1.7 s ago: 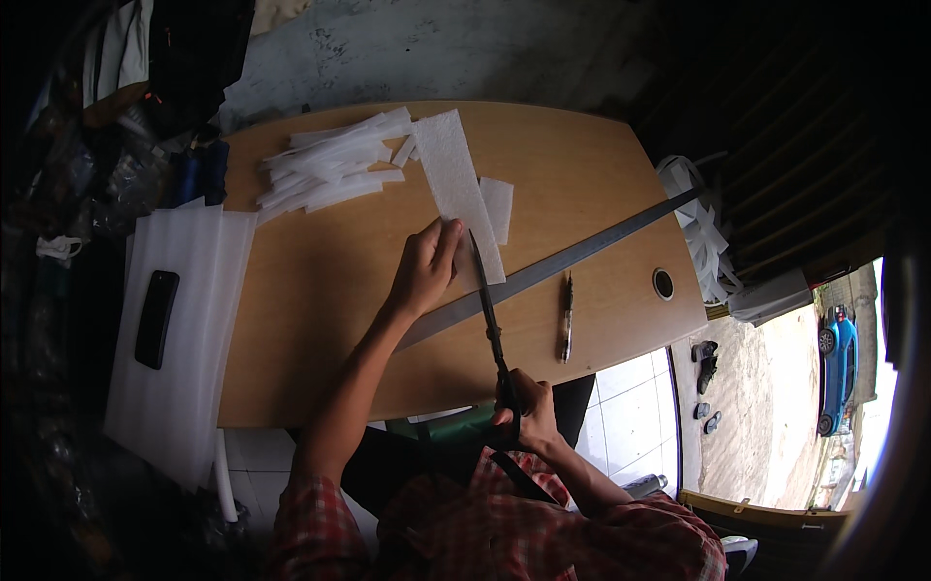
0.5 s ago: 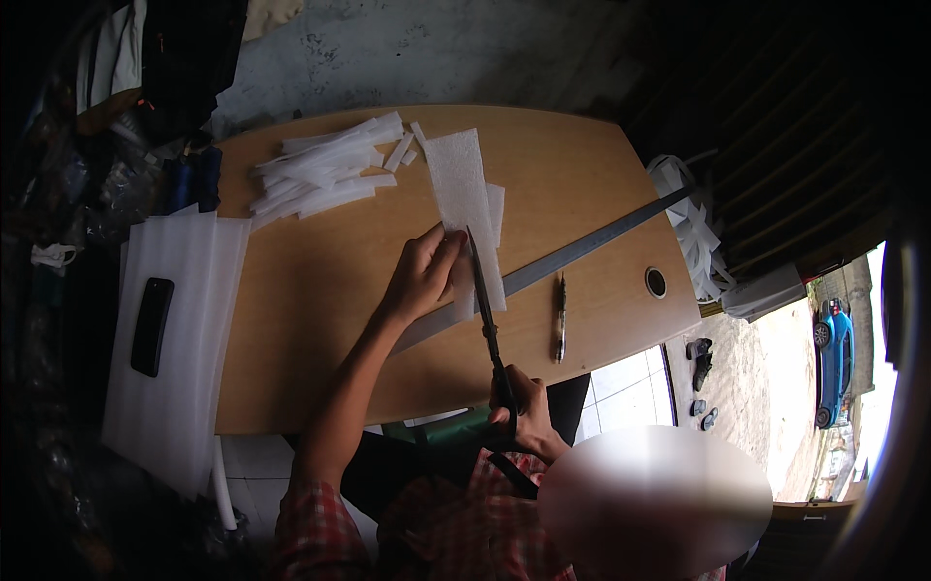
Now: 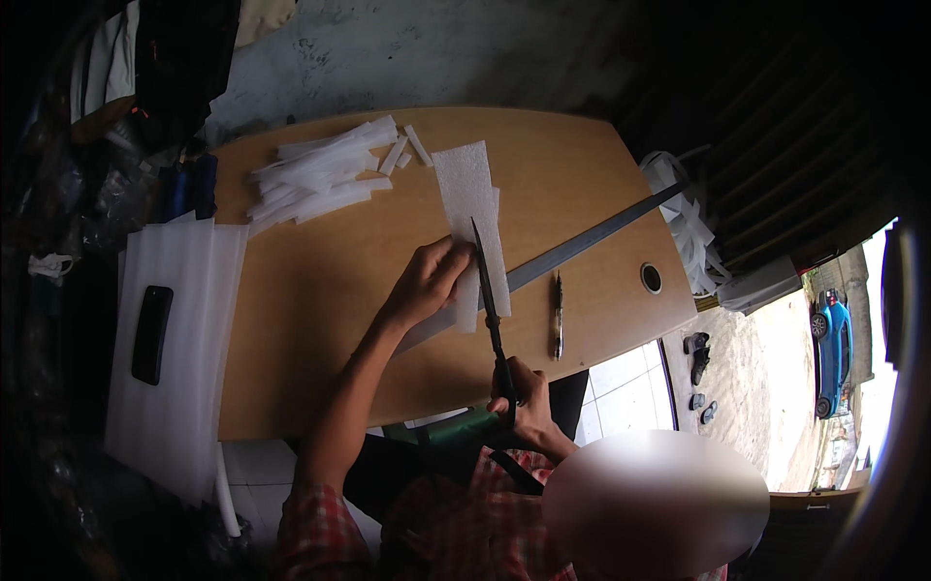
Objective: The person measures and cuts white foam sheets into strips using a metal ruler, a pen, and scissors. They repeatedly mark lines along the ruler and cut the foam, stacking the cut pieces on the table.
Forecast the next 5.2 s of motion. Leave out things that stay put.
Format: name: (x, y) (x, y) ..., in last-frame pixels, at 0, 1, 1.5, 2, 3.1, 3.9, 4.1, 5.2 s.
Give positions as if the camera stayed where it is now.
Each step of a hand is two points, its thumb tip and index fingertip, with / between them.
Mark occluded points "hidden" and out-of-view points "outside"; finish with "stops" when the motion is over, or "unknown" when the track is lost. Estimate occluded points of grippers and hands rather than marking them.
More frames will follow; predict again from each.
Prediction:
black scissors: (493, 325) (489, 321) (487, 323) (477, 321) (483, 305) (593, 301) (593, 293) (589, 291)
white foam strip: (467, 231) (463, 253) (457, 264) (449, 276) (421, 289) (447, 293) (430, 260) (300, 175)
narrow white foam strip: hidden hidden hidden hidden (495, 270) (485, 297) (460, 257) hidden
short white foam piece: (496, 206) (496, 206) (496, 206) (496, 206) (496, 206) (496, 206) (496, 206) (458, 208)
left hand: (467, 246)/(476, 263) (459, 236)/(464, 256) (457, 237)/(462, 258) (446, 223)/(451, 242) (444, 238)/(435, 260) (455, 302)/(466, 285) (423, 262)/(429, 249) (445, 210)/(436, 209)
right hand: (479, 408)/(501, 387) (481, 402)/(502, 385) (477, 402)/(497, 385) (465, 402)/(492, 383) (485, 364)/(497, 364) (603, 342)/(582, 345) (602, 326)/(582, 330) (591, 352)/(573, 334)

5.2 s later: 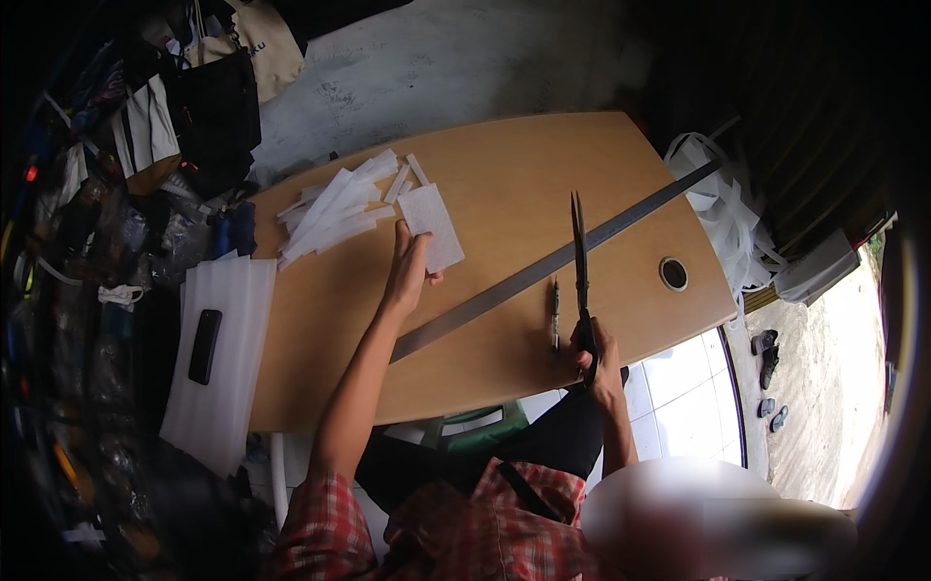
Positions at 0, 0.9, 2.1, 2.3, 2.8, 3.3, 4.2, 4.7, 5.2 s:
black scissors: (583, 293) (478, 314) (478, 313) (479, 313) (474, 315) (477, 315) (477, 315) (495, 310) (500, 312)
short white foam piece: (431, 228) (434, 219) (436, 238) (437, 238) (434, 250) (438, 262) (423, 283) (448, 272) (475, 254)
short narrow white foam strip: hidden hidden hidden hidden hidden hidden (481, 257) (481, 257) (476, 224)
left hand: (432, 231)/(426, 230) (446, 246)/(445, 250) (442, 251)/(451, 264) (444, 254)/(455, 268) (430, 247)/(441, 262) (443, 258)/(451, 276) (436, 273)/(432, 297) (461, 264)/(447, 269) (474, 245)/(457, 224)
right hand: (579, 360)/(578, 340) (479, 392)/(513, 366) (481, 389)/(515, 370) (482, 387)/(515, 370) (482, 390)/(513, 372) (488, 390)/(519, 374) (482, 386)/(512, 371) (511, 376)/(520, 371) (513, 378)/(514, 371)

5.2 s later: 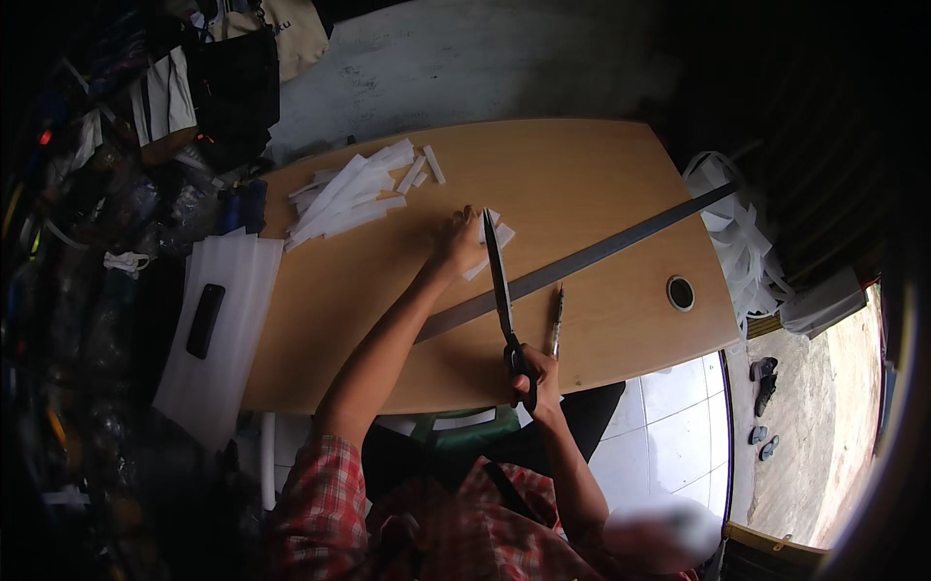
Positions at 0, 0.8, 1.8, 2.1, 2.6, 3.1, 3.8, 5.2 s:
black scissors: (505, 314) (490, 315) (492, 212) (501, 196) stops
short white foam piece: (486, 253) (319, 197) hidden hidden hidden hidden hidden hidden
long wide white foam strip: hidden hidden hidden hidden hidden hidden (717, 264) (478, 260)
left hand: (486, 244)/(471, 220) (339, 203)/(330, 181) outside (325, 549)/(377, 474) (557, 360)/(564, 350) (537, 373)/(547, 366) (541, 379)/(540, 372) (385, 298)/(378, 273)
right hand: (511, 382)/(513, 374) (496, 381)/(510, 372) (512, 244)/(531, 224) (525, 227)/(524, 204) (575, 220)/(577, 215) (714, 267)/(710, 271) (698, 281)/(702, 283) (561, 244)/(549, 233)

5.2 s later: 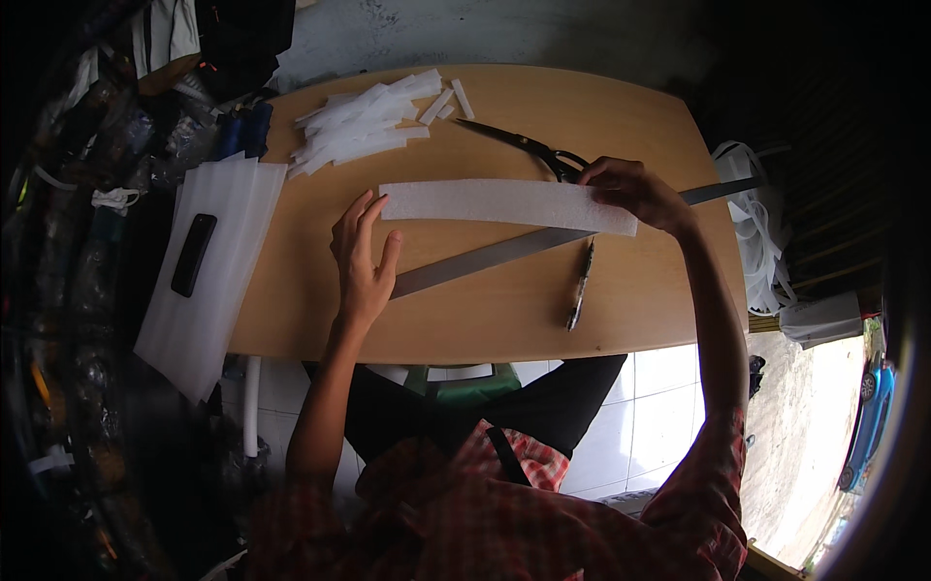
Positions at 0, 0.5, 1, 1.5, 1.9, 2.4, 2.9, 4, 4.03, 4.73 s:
pen: (580, 283) (580, 283) (580, 283) (580, 283) (579, 297) (593, 250) (539, 230) (567, 255) (565, 258) (579, 273)
long wide white foam strip: (506, 202) (451, 235) (451, 239) (450, 238) (463, 235) (460, 235) (462, 235) (464, 241) (461, 238) (384, 254)
left hand: (398, 234)/(392, 206) (360, 273)/(368, 263) (362, 272)/(365, 263) (437, 274)/(453, 256) (474, 262)/(483, 245) (473, 263)/(482, 246) (472, 262)/(478, 249) (471, 269)/(477, 250) (471, 267)/(476, 247) (396, 578)/(519, 562)
right hand: (594, 199)/(583, 185) (517, 189)/(515, 187) (531, 210)/(529, 198) (534, 224)/(523, 208) (603, 276)/(580, 258) (558, 230)/(567, 227) (497, 222)/(509, 231) (530, 229)/(533, 227) (540, 233)/(543, 230) (606, 261)/(603, 230)

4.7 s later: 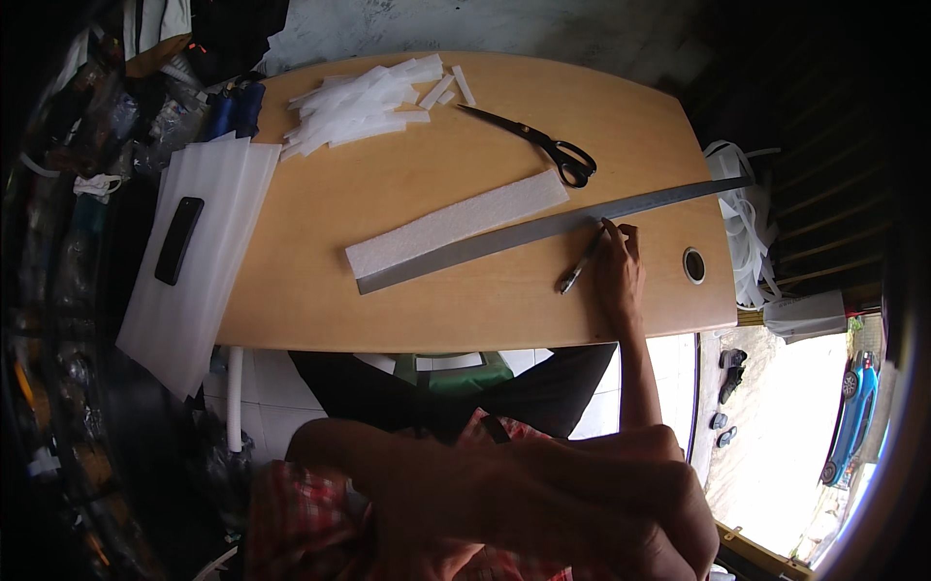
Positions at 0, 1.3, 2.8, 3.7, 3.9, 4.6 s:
black scissors: (537, 137) (540, 130) (461, 196) (457, 191) (485, 162) (521, 133)
pen: (583, 260) (682, 256) stops
long wide white foam strip: (460, 221) (393, 159) (361, 138) (317, 202) (336, 206) (387, 109)
left hand: outside/(615, 535) (413, 164)/(410, 148) (397, 147)/(392, 146) (400, 147)/(395, 146) (394, 127)/(397, 132) (421, 73)/(396, 50)
right hand: (600, 250)/(598, 219) (563, 168)/(559, 160) (515, 288)/(461, 235) (477, 258)/(472, 227) (489, 217)/(499, 195) (560, 219)/(511, 174)

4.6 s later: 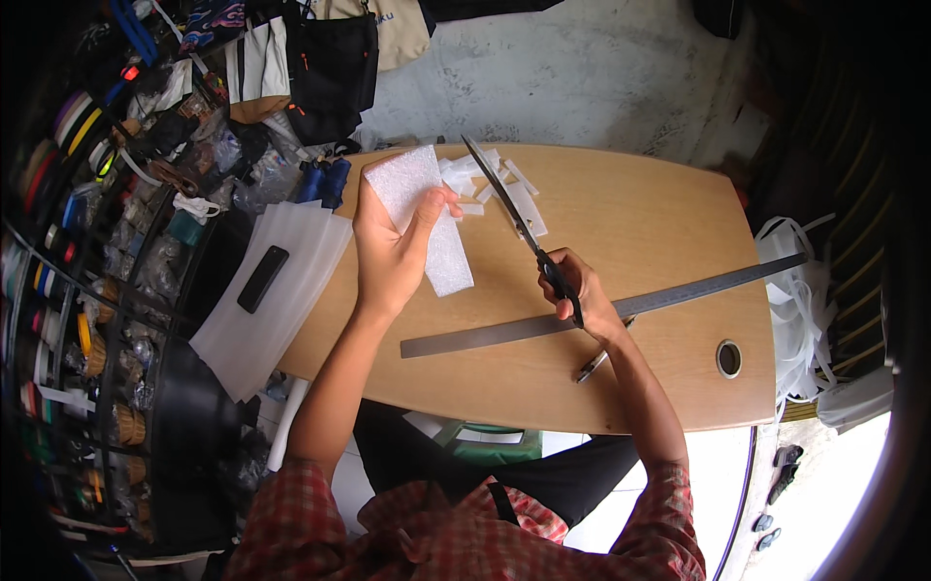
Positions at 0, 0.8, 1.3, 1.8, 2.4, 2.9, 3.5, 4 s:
black scissors: (528, 237) (537, 230) (538, 230) (576, 222) (575, 218) (574, 221) (552, 223) (569, 220)
long wide white foam strip: (428, 211) (420, 241) (424, 248) (526, 298) (537, 299) (536, 302) (516, 265) (466, 173)
left hand: (438, 189)/(423, 168) (451, 224)/(423, 183) (472, 247)/(423, 193) (555, 304)/(526, 254) (565, 307)/(540, 264) (566, 310)/(542, 266) (516, 233)/(510, 219) (484, 227)/(482, 241)
right hand: (567, 314)/(545, 269) (577, 305)/(552, 271) (577, 308)/(551, 276) (565, 311)/(576, 284) (570, 305)/(575, 279) (566, 309)/(573, 282) (535, 303)/(552, 273) (573, 306)/(564, 274)

